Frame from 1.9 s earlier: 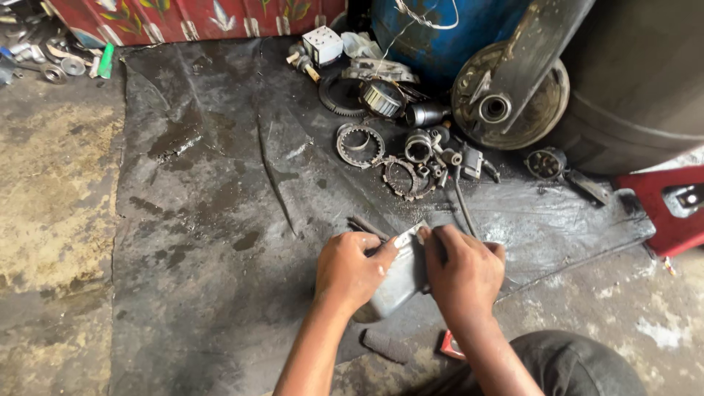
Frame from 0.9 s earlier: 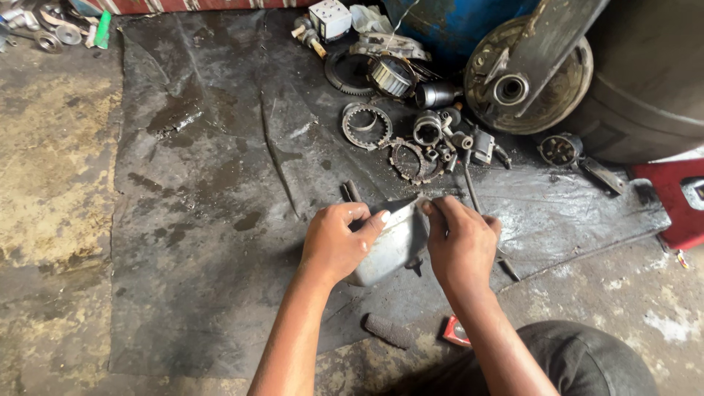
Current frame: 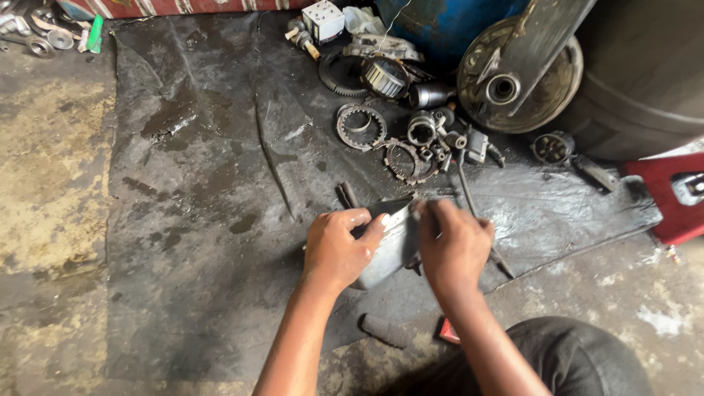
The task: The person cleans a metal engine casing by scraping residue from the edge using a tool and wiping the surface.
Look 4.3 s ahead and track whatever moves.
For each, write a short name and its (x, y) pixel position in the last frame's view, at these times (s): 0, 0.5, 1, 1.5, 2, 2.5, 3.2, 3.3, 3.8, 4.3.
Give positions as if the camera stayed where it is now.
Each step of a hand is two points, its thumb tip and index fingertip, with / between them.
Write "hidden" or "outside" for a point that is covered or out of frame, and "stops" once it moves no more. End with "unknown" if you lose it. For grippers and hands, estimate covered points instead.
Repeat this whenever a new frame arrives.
flat metal scraper blade: (427, 215) (433, 217) (434, 218) (421, 229) (424, 226) (427, 224) (446, 225) (448, 221) (453, 224) (452, 226)
left hand: (384, 216)/(369, 233) (384, 217)/(371, 228) (385, 221)/(371, 237) (386, 218)/(371, 230) (386, 216)/(371, 229) (387, 219)/(375, 231) (405, 226)/(382, 244) (405, 227)/(382, 245) (415, 229)/(394, 244) (413, 226)/(392, 244)
right hand: (419, 210)/(428, 219) (429, 214)/(429, 220) (428, 210)/(434, 221) (418, 213)/(428, 227) (424, 211)/(434, 225) (421, 211)/(433, 222) (437, 209)/(445, 219) (438, 208)/(446, 220) (445, 207)/(446, 220) (443, 212)/(448, 226)

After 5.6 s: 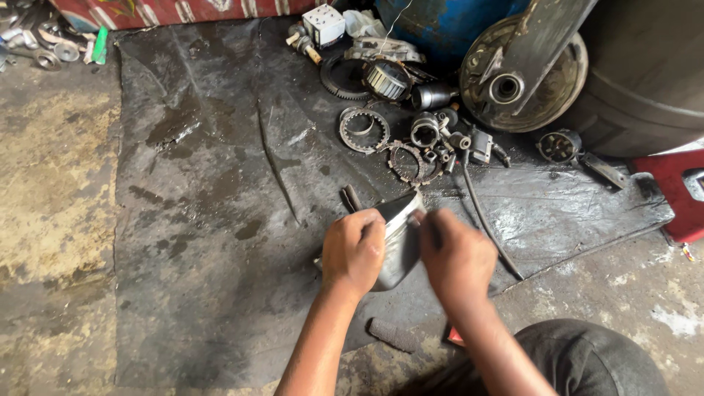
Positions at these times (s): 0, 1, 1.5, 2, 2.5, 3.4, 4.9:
silver metal engine casing: (387, 242) (398, 238) (397, 234) (397, 233) (396, 232) (397, 234) (402, 231)
flat metal scraper blade: (428, 228) (426, 232) (432, 222) (431, 222) (442, 219) (432, 230) (432, 227)
left hand: (376, 219)/(380, 233) (397, 223)/(404, 225) (404, 221)/(410, 230) (403, 217)/(406, 215) stops
right hand: (418, 216)/(433, 231) (411, 219)/(427, 230) (419, 210)/(436, 224) (419, 210)/(435, 222) (426, 204)/(441, 218) (423, 211)/(442, 226) (421, 213)/(436, 225)

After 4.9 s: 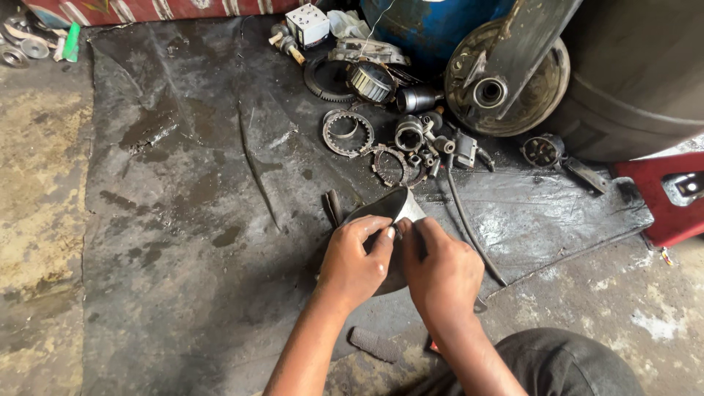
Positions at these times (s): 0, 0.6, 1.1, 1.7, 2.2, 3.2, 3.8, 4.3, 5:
flat metal scraper blade: (416, 236) (415, 234) (415, 229) (421, 228) (405, 245) (420, 234) (408, 242) (419, 228) (402, 238)
left hand: (390, 228)/(389, 222) (388, 225)/(390, 220) (388, 224)/(389, 218) (382, 214)/(384, 231) (376, 206)/(386, 223) (384, 211)/(390, 230) (383, 206)/(386, 227) (383, 205)/(384, 232) (378, 202)/(386, 234)
right hand: (403, 222)/(420, 234) (401, 219)/(419, 237) (405, 213)/(423, 231) (406, 213)/(423, 232) (390, 233)/(409, 250) (407, 219)/(421, 236) (397, 228)/(410, 244) (406, 214)/(420, 230) (388, 228)/(403, 241)

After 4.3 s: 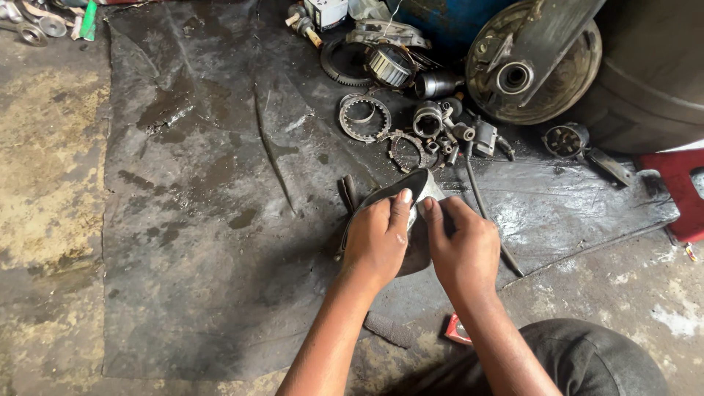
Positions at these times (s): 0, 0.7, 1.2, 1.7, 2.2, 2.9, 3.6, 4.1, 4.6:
flat metal scraper blade: (441, 216) (424, 225) (439, 217) (422, 223) (440, 220) (424, 249) (478, 204) (459, 204) (448, 203)
left hand: (406, 191)/(404, 219) (401, 188)/(406, 221) (398, 187)/(406, 205) (399, 182)/(398, 217) (397, 182)/(404, 205) (392, 183)/(404, 208) (381, 190)/(395, 223) (377, 189)/(390, 222) (365, 196)/(362, 227)
right hand: (428, 200)/(442, 217) (409, 215)/(424, 228) (425, 204)/(437, 222) (412, 219)/(425, 226) (431, 212)/(439, 211) (408, 242)/(415, 252) (473, 198)/(469, 208) (454, 197)/(454, 192) (445, 192)/(452, 205)

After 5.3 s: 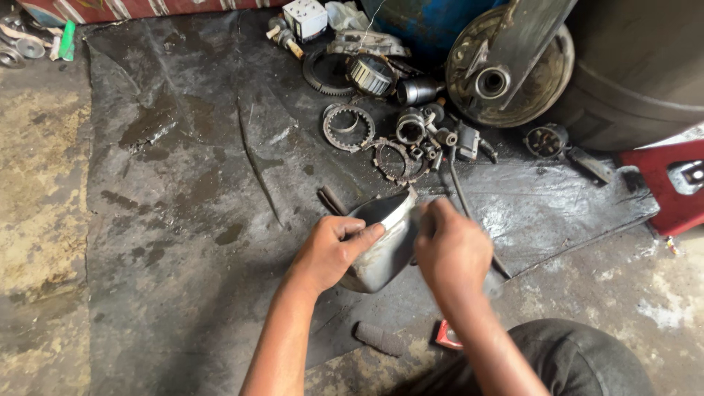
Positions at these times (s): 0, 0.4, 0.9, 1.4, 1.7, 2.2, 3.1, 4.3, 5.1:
silver metal engine casing: (380, 242) (380, 244) (376, 242) (380, 235) (381, 233) (388, 228) stops
flat metal scraper blade: (425, 220) (420, 230) (403, 252) (400, 239) (400, 245) (393, 268) (416, 246) (421, 233) (436, 229)
left hand: (379, 230)/(376, 248) (386, 229)/(364, 257) (383, 230)/(370, 258) (386, 207)/(378, 234) (386, 207)/(382, 233) (385, 202)/(380, 230) (386, 205)/(398, 225) (391, 200)/(397, 225) (396, 196)/(388, 229)
right hand: (422, 211)/(430, 222) (422, 223)/(432, 236) (408, 240)/(416, 247) (399, 231)/(410, 246) (398, 241)/(407, 250) (389, 262)/(393, 265) (409, 240)/(422, 237) (412, 222)/(429, 229) (422, 216)/(434, 232)

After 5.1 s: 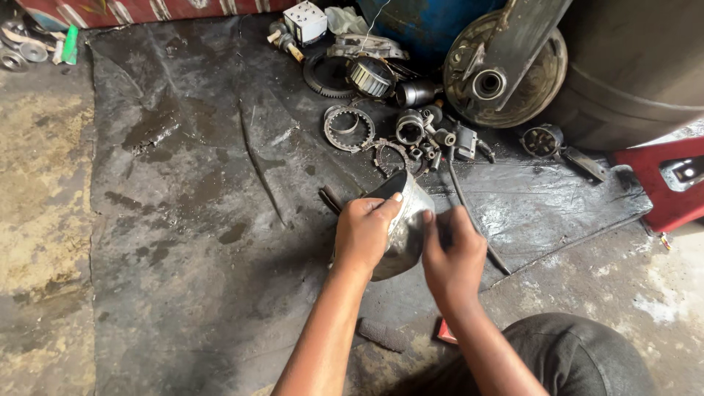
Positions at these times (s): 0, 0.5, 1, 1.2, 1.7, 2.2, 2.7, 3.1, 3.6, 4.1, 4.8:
flat metal scraper blade: (439, 225) (410, 245) (434, 224) (412, 248) (445, 222) (425, 246) (419, 250) (418, 244) (405, 251) (423, 237) (450, 215)
right hand: (425, 213)/(437, 229) (405, 232)/(419, 242) (423, 210)/(440, 222) (406, 246)/(416, 255) (441, 215)/(449, 215) (416, 238)/(424, 234) (411, 244)/(421, 243) (411, 236)/(420, 234) (401, 247)/(409, 241) (414, 231)/(424, 234) (448, 214)/(452, 201)

